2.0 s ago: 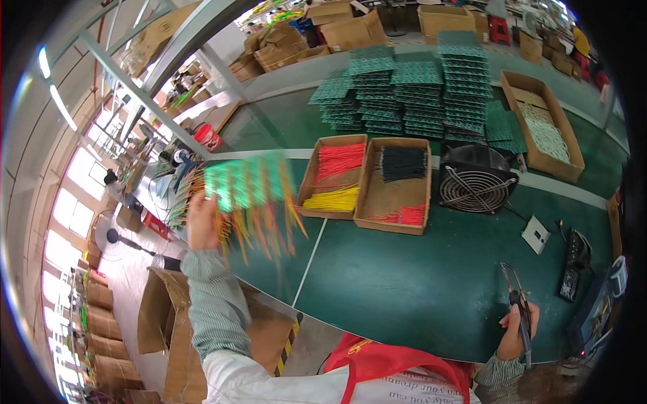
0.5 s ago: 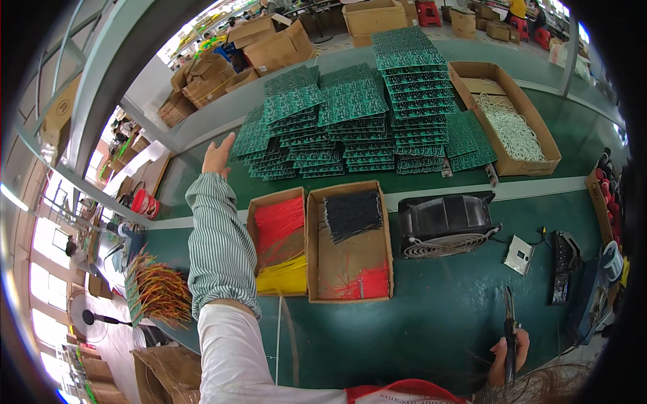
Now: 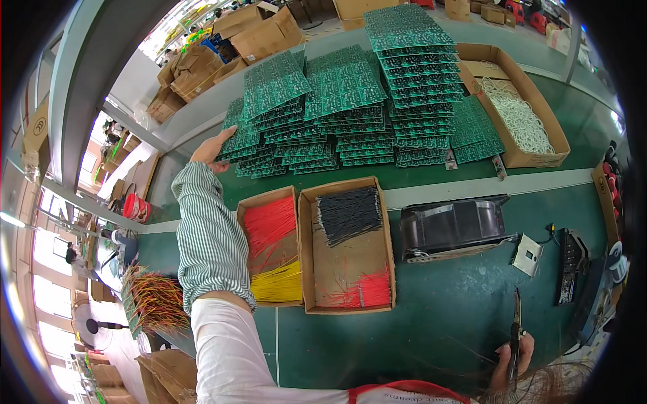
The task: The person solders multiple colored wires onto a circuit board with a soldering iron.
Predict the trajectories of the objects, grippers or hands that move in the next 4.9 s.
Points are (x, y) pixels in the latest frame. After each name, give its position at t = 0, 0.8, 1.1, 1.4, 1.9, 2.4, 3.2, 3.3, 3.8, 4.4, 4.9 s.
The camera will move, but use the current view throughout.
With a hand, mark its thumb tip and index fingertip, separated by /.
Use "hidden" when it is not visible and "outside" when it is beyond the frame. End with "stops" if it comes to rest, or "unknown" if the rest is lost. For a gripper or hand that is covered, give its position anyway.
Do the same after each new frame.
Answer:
soldering iron: (515, 338) (510, 339) (509, 339) (511, 345) (507, 347) (497, 340) (499, 327) (501, 329) stops
small stack of green circuit boards: (240, 127) (219, 151) (216, 229) (391, 367) (449, 354) (459, 361) (455, 357) (453, 356) (459, 360) stops
left hand: (236, 129)/(236, 141) (208, 157)/(211, 157) (194, 255)/(201, 232) (354, 379)/(352, 349) (422, 371)/(416, 351) (425, 365)/(410, 346) (418, 374)/(405, 359) (413, 366)/(401, 349) (437, 363)/(427, 331) (445, 368)/(418, 332) (272, 257)/(268, 250)
right hand: (509, 348)/(524, 334) (501, 348)/(513, 335) (501, 346)/(514, 334) (499, 348)/(515, 337) (499, 349)/(509, 333) (490, 343)/(497, 320) (484, 335)/(496, 309) (488, 335)/(500, 311) (493, 340)/(502, 319) stops

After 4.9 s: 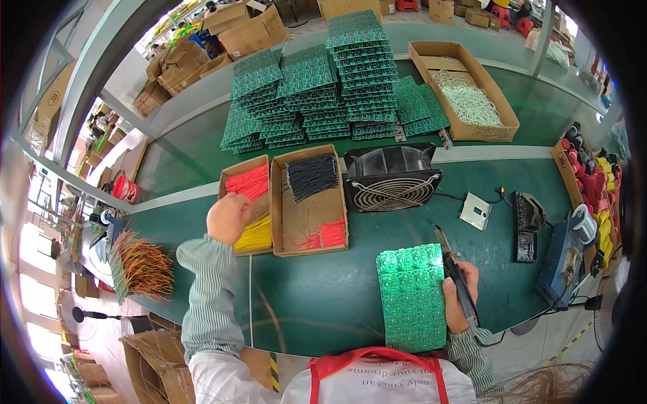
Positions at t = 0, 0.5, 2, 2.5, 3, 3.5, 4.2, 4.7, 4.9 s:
soldering iron: (455, 275) (456, 272) (455, 272) (455, 274) (453, 277) (477, 283) (464, 296) (458, 287) (457, 286)
bunch of red wires: hidden hidden (256, 176) (256, 176) (218, 198) (262, 201) (368, 257) stops
left hand: (250, 211)/(247, 206) (248, 211)/(248, 207) (260, 186)/(259, 184) (257, 179)/(256, 181) (244, 201)/(241, 200) (269, 206)/(267, 203) (378, 265)/(372, 259) stops
right hand: (447, 280)/(457, 264) (448, 281)/(460, 266) (447, 282)/(461, 265) (445, 282)/(456, 267) (442, 282)/(453, 266) (465, 290)/(475, 273) (448, 299)/(455, 287) (441, 288)/(446, 277) (440, 287)/(445, 276)

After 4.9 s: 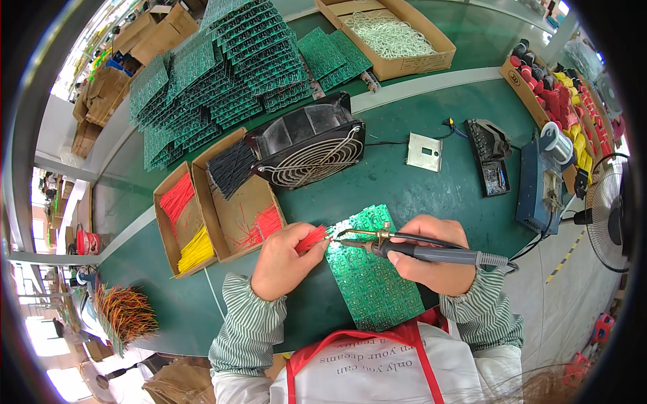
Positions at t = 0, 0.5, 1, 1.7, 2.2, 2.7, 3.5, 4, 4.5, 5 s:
soldering iron: (417, 252) (426, 251) (438, 250) (430, 245) (440, 245) (448, 242) (445, 240) (455, 241) (467, 238) (462, 236)
bunch of red wires: (310, 239) (312, 238) (290, 230) (328, 234) (326, 234) (341, 229) (348, 226) (304, 210) (363, 217) (363, 216)
left hand: (324, 245)/(315, 241) (324, 246)/(315, 241) (298, 234)/(291, 228) (338, 240)/(332, 234) (334, 239)/(329, 235) (346, 233)/(341, 226) (355, 231)/(350, 225) (308, 215)/(303, 209) (367, 223)/(361, 217) (370, 223)/(362, 218)
right hand: (395, 259)/(399, 243) (407, 258)/(413, 242) (419, 256)/(425, 242) (414, 251)/(419, 235) (424, 250)/(429, 236) (434, 247)/(440, 235) (430, 246)/(435, 233) (442, 246)/(446, 234) (450, 241)/(456, 229) (445, 240)/(451, 228)

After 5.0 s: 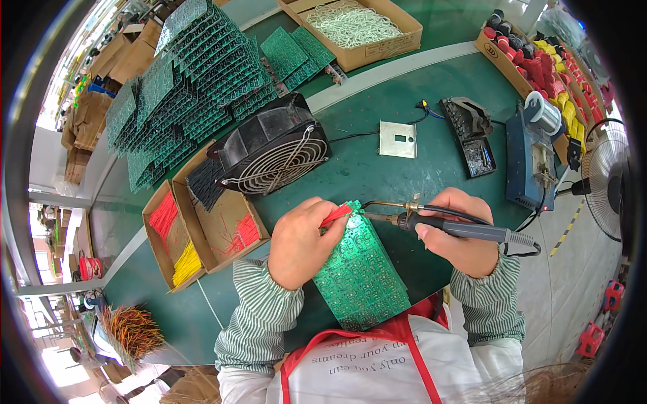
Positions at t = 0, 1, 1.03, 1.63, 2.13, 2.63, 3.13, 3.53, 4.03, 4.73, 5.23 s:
soldering iron: (440, 226) (406, 274) (406, 274) (413, 269) (426, 266) (420, 265) (435, 260) (437, 257) (440, 254) (455, 250) (453, 249)
bunch of red wires: (336, 214) (300, 266) (300, 266) (247, 257) (317, 257) (317, 259) (253, 238) (335, 249) (334, 248) (350, 242) (350, 240)
left hand: (343, 221)/(335, 216) (311, 270)/(304, 263) (311, 271)/(304, 264) (269, 258)/(264, 255) (324, 262)/(319, 256) (324, 265)/(319, 259) (270, 241)/(264, 240) (342, 253)/(336, 248) (340, 254)/(335, 248) (352, 247)/(348, 239) (356, 244)/(348, 239)
right hand: (421, 232)/(427, 218) (383, 282)/(390, 266) (382, 281)/(389, 266) (395, 275)/(402, 261) (407, 271)/(412, 257) (401, 270)/(408, 257) (418, 266)/(425, 250) (420, 263)/(426, 247) (424, 260)/(431, 246) (441, 256)/(445, 242) (438, 254)/(443, 242)

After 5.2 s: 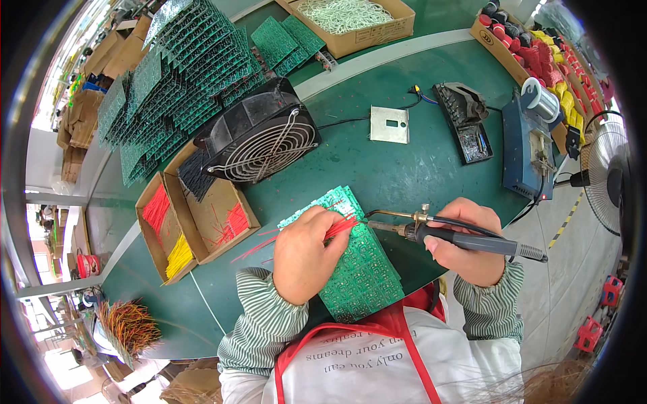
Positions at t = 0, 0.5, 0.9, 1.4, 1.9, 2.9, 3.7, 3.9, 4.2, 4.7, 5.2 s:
soldering iron: (447, 236) (446, 235) (453, 242) (409, 285) (405, 281) (424, 274) (443, 269) (442, 268) (440, 266) (450, 266) (460, 261)
bunch of red wires: (340, 227) (328, 232) (318, 235) (301, 277) (303, 278) (321, 269) (331, 266) (339, 260) (339, 259) (246, 242) (353, 250)
right hand: (431, 242)/(436, 229) (430, 241)/(437, 226) (438, 246)/(445, 233) (392, 292)/(400, 276) (389, 287)/(397, 274) (405, 281)/(414, 267) (426, 275)/(435, 261) (427, 275)/(436, 261) (425, 273)/(433, 259) (435, 271)/(443, 257) (445, 266)/(452, 252)

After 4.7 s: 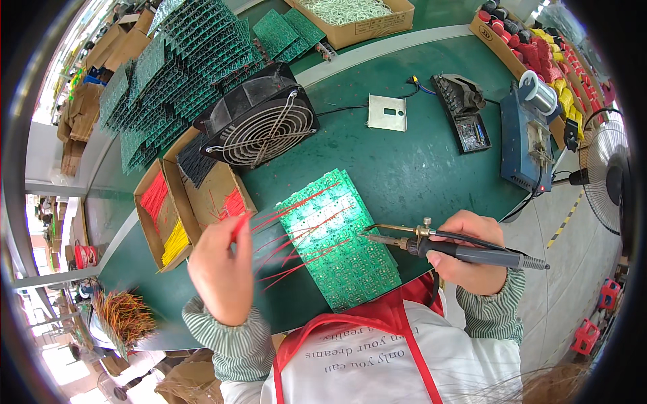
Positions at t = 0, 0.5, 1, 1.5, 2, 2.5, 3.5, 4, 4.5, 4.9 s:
soldering iron: (448, 250) (458, 246) (455, 242) (460, 259) (416, 291) (413, 287) (432, 282) (434, 280) (435, 280) (445, 279)
bunch of red wires: (241, 223) (349, 235) (350, 233) (261, 238) (311, 280) (313, 280) (327, 274) (329, 274) (285, 266) (247, 256)
left hand: (261, 231)/(254, 226) (353, 240)/(347, 235) (356, 238)/(348, 235) (262, 241)/(260, 236) (321, 286)/(314, 280) (323, 286)/(314, 281) (333, 279)/(328, 274) (333, 281)/(327, 274) unknown
right hand: (432, 255)/(441, 241) (443, 251)/(450, 236) (440, 249)/(447, 234) (444, 264)/(455, 249) (398, 299)/(408, 285) (395, 295)/(405, 281) (416, 288)/(427, 276) (418, 286)/(428, 274) (418, 286)/(428, 273) (429, 284)/(440, 271)

